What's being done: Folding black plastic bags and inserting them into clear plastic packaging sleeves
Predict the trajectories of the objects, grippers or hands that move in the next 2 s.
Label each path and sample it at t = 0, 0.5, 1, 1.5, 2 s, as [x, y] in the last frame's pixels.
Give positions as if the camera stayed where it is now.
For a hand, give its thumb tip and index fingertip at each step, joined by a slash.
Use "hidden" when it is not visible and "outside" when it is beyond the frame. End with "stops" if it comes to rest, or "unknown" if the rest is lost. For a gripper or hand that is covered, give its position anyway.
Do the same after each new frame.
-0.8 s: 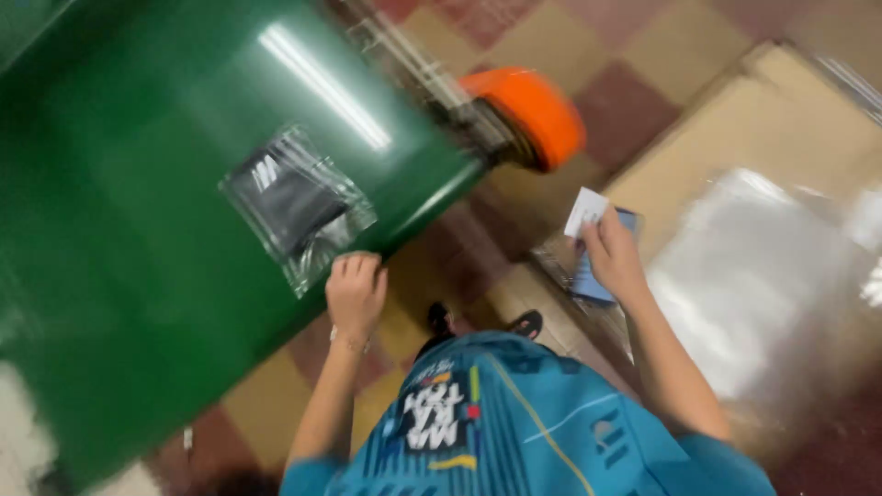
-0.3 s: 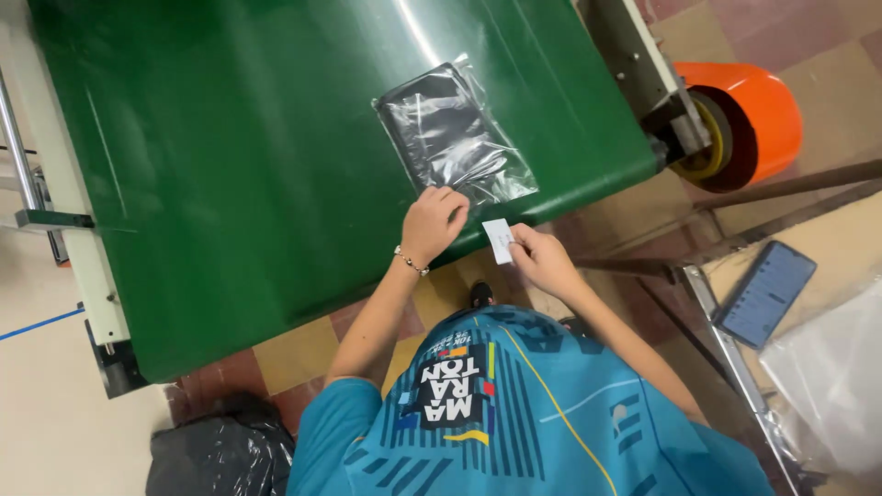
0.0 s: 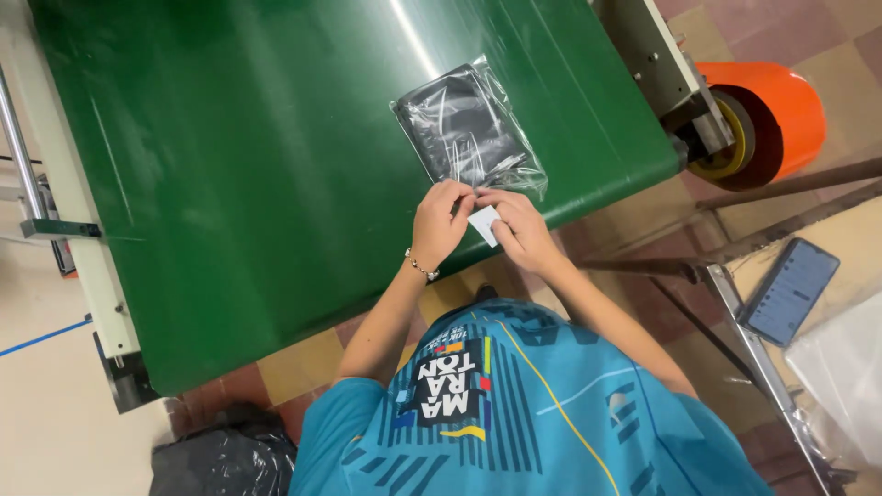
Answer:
folded black bag in clear sleeve: [466, 134] [454, 137] [450, 134] [490, 151] [803, 392]
small white paper label: [487, 225] [479, 182] [451, 90] [580, 186] [765, 324]
left hand: [473, 195]/[472, 201] [477, 208]/[475, 212] [467, 208]/[459, 208] [501, 219]/[499, 235] [723, 458]/[715, 440]
right hand: [491, 220]/[496, 230] [485, 184]/[492, 194] [473, 189]/[485, 148] [533, 201]/[498, 225] [762, 368]/[766, 358]

